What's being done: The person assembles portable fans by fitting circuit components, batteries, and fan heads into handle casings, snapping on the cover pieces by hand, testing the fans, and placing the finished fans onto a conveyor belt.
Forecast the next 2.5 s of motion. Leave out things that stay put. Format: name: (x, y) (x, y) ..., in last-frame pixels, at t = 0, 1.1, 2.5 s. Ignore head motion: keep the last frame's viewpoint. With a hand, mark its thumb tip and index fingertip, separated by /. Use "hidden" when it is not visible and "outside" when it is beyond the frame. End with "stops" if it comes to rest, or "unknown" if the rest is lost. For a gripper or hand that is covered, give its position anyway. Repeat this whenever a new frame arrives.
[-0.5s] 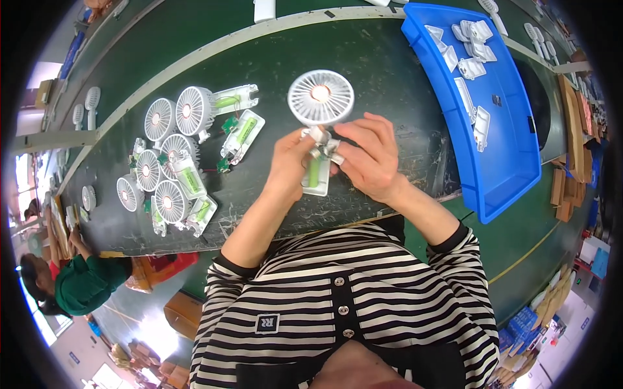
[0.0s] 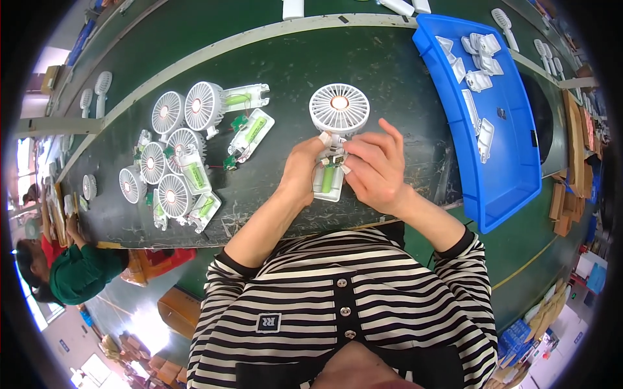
left hand: (325, 134)/(337, 138) (325, 133)/(342, 133) (338, 156)/(345, 153)
right hand: (353, 168)/(351, 160) (363, 149)/(358, 141) (356, 168)/(352, 156)

